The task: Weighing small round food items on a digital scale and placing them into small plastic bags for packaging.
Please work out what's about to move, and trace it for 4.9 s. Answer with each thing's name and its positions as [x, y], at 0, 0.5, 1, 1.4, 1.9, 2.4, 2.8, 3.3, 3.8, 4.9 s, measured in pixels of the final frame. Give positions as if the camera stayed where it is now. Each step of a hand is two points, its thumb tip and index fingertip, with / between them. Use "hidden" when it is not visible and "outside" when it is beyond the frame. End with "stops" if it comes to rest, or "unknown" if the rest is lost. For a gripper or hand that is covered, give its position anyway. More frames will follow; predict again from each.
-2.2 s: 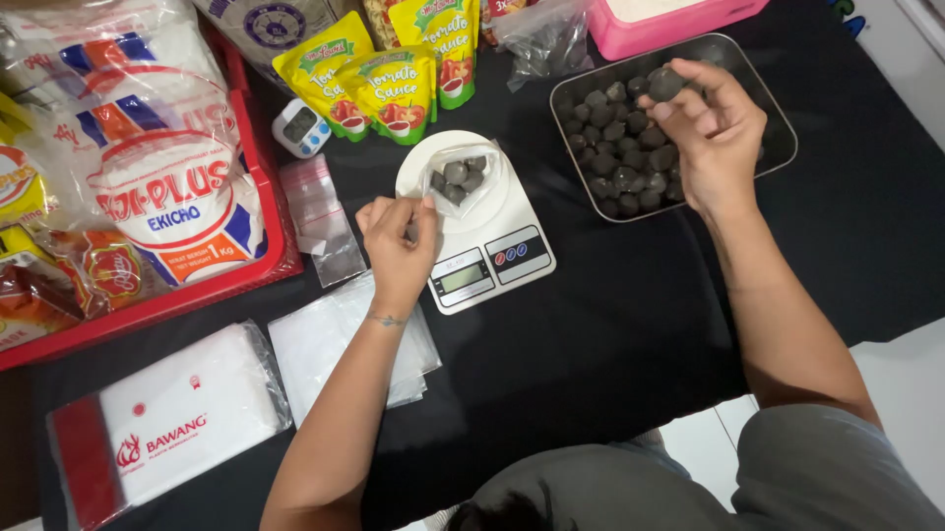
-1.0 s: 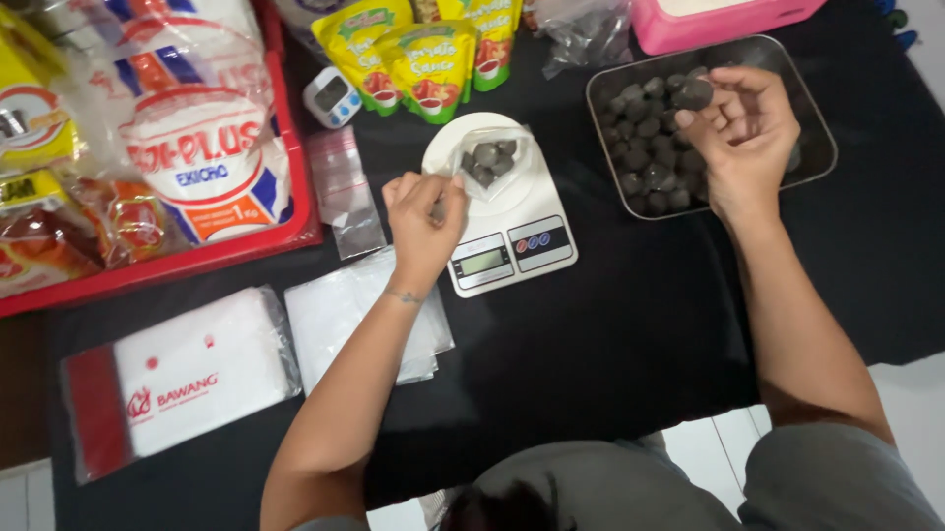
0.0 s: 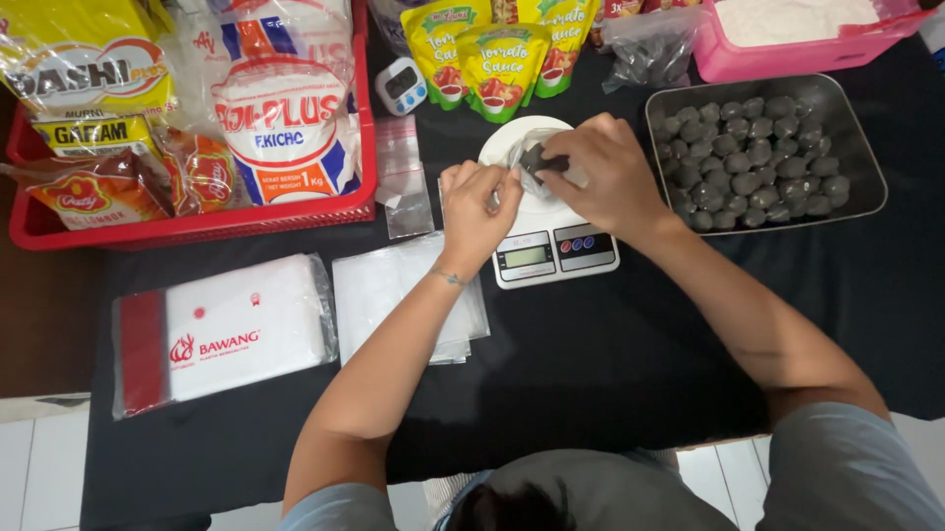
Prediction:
dark round ball: hidden hidden hidden hidden hidden hidden [746, 159] [792, 104] [811, 97] [828, 111]
right hand: [543, 165]/[543, 155] [546, 158]/[549, 141] [753, 94]/[755, 108] [780, 141]/[779, 132] [734, 198]/[740, 168] [737, 185]/[747, 168] [734, 178]/[744, 149] [769, 122]/[796, 86] [789, 112]/[840, 67] [776, 118]/[858, 107]

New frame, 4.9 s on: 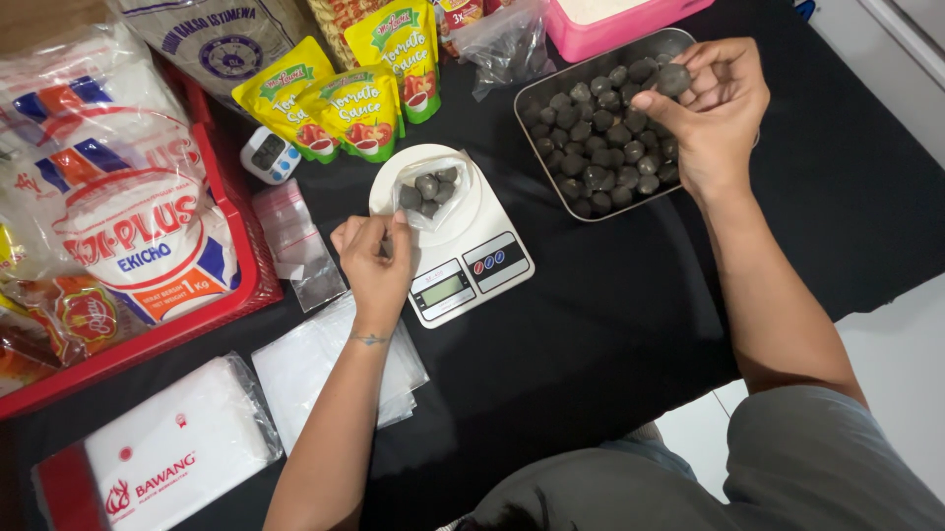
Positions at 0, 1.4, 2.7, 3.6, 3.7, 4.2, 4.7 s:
dark round ball: [672, 80] [666, 59] [666, 73] [665, 71] [665, 71] [671, 69] [673, 65]
right hand: [630, 97]/[696, 69] [651, 79]/[679, 40] [639, 90]/[691, 63] [640, 89]/[690, 60] [640, 90]/[689, 61] [644, 84]/[693, 61] [649, 83]/[692, 54]

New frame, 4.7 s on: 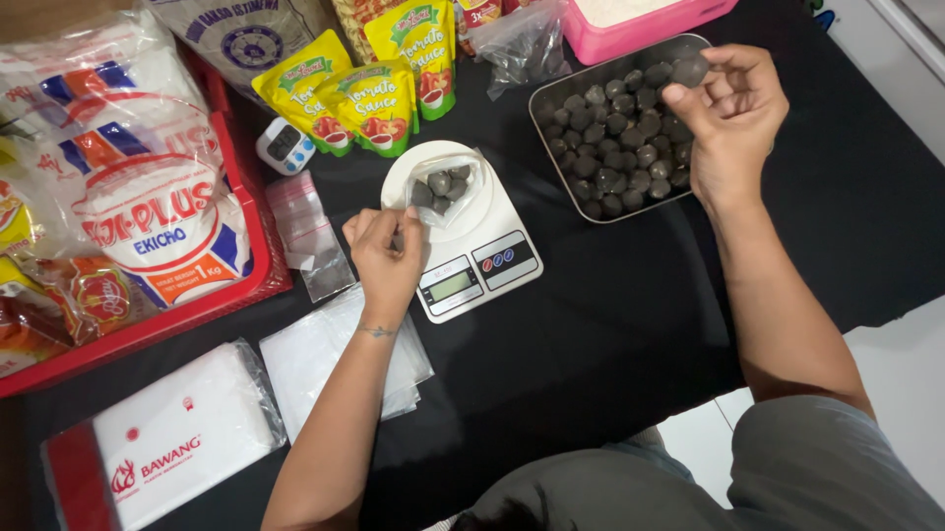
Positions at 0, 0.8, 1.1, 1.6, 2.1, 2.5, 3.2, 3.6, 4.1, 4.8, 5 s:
dark round ball: [690, 68] [613, 95] [519, 153] [462, 186] [457, 170] stops
right hand: [665, 86]/[710, 58] [605, 112]/[627, 76] [518, 165]/[518, 138] [466, 195]/[459, 169] [469, 181]/[451, 152] [470, 170]/[459, 161] [683, 58]/[686, 48] [673, 144]/[693, 135] [680, 164]/[689, 137] [683, 77]/[704, 42] [677, 82]/[714, 24]

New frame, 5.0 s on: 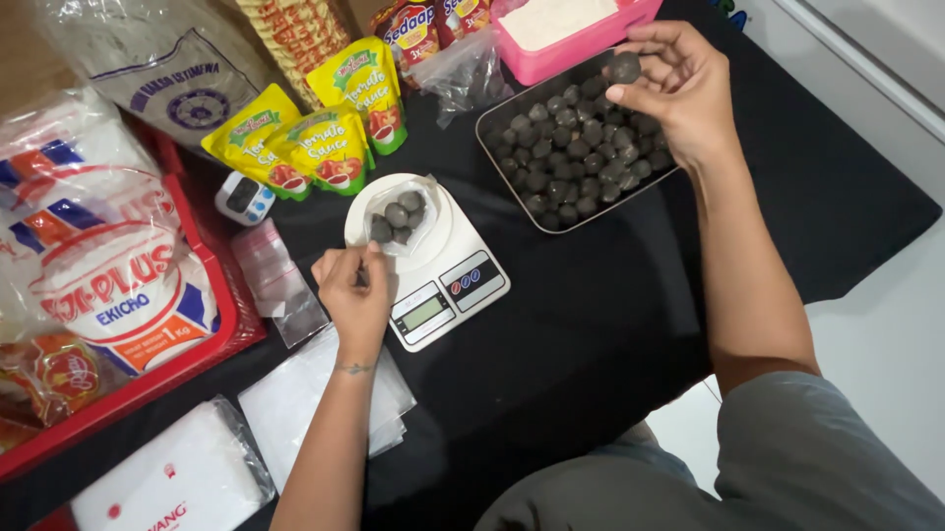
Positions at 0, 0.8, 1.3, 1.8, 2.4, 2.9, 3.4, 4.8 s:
dark round ball: [623, 68] [637, 49] [656, 52] [650, 47] [640, 38] [640, 43] [625, 53] [497, 171]
right hand: [605, 92]/[628, 36] [627, 66]/[660, 42] [622, 67]/[677, 37] [623, 62]/[664, 34] [640, 57]/[658, 24] [662, 60]/[660, 33] [636, 56]/[652, 44] [462, 173]/[465, 174]

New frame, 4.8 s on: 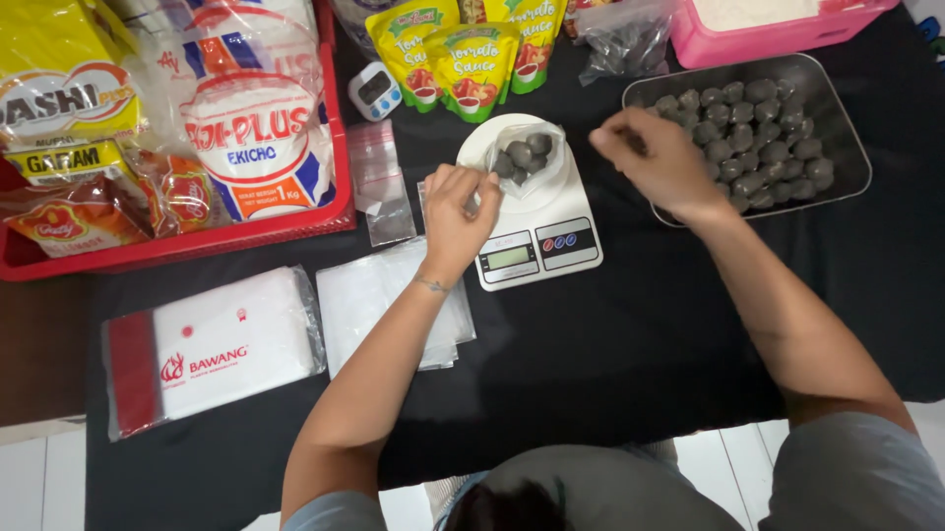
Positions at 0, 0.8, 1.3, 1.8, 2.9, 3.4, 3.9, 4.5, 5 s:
small clear plastic bag of dark balls: [527, 159] [529, 127] [506, 142] [504, 148] [512, 148] [509, 146] [511, 148] [522, 144] [526, 150]
dark round ball: [632, 142] [594, 125] [577, 147] [576, 153] hidden hidden [560, 119] [547, 135] hidden
left hand: [494, 176]/[488, 199] [465, 162]/[474, 123] [481, 162]/[482, 136] [485, 160]/[490, 148] [493, 163]/[489, 122] [491, 163]/[488, 125] [492, 165]/[489, 123] [499, 168]/[488, 129] [506, 165]/[493, 131]
right hand: [597, 132]/[596, 135] [575, 101]/[576, 112] [547, 147]/[554, 159] [543, 154]/[550, 161] [544, 136]/[538, 108] [576, 106]/[576, 112] [558, 141]/[555, 108] [547, 151]/[550, 112] [552, 130]/[551, 114]

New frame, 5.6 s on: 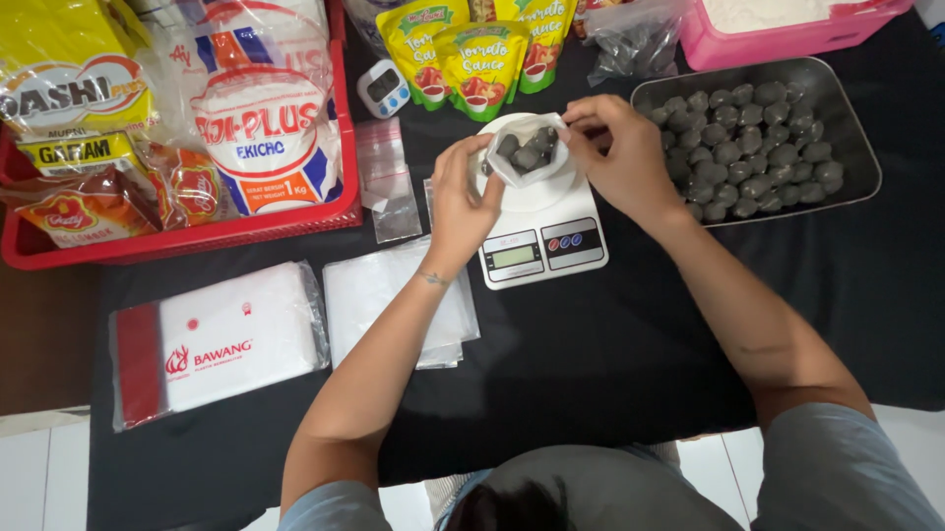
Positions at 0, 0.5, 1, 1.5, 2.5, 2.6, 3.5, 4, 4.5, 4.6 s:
dark round ball: hidden hidden hidden hidden hidden [732, 115] [817, 66] [821, 64] [827, 37] [827, 35]
right hand: [564, 131]/[566, 122] [733, 71]/[734, 49] [793, 135]/[762, 129] [752, 157]/[741, 141] [730, 141]/[733, 124] [734, 126]/[724, 107] [778, 107]/[825, 55] [778, 101]/[833, 61] [807, 63]/outside [810, 58]/outside

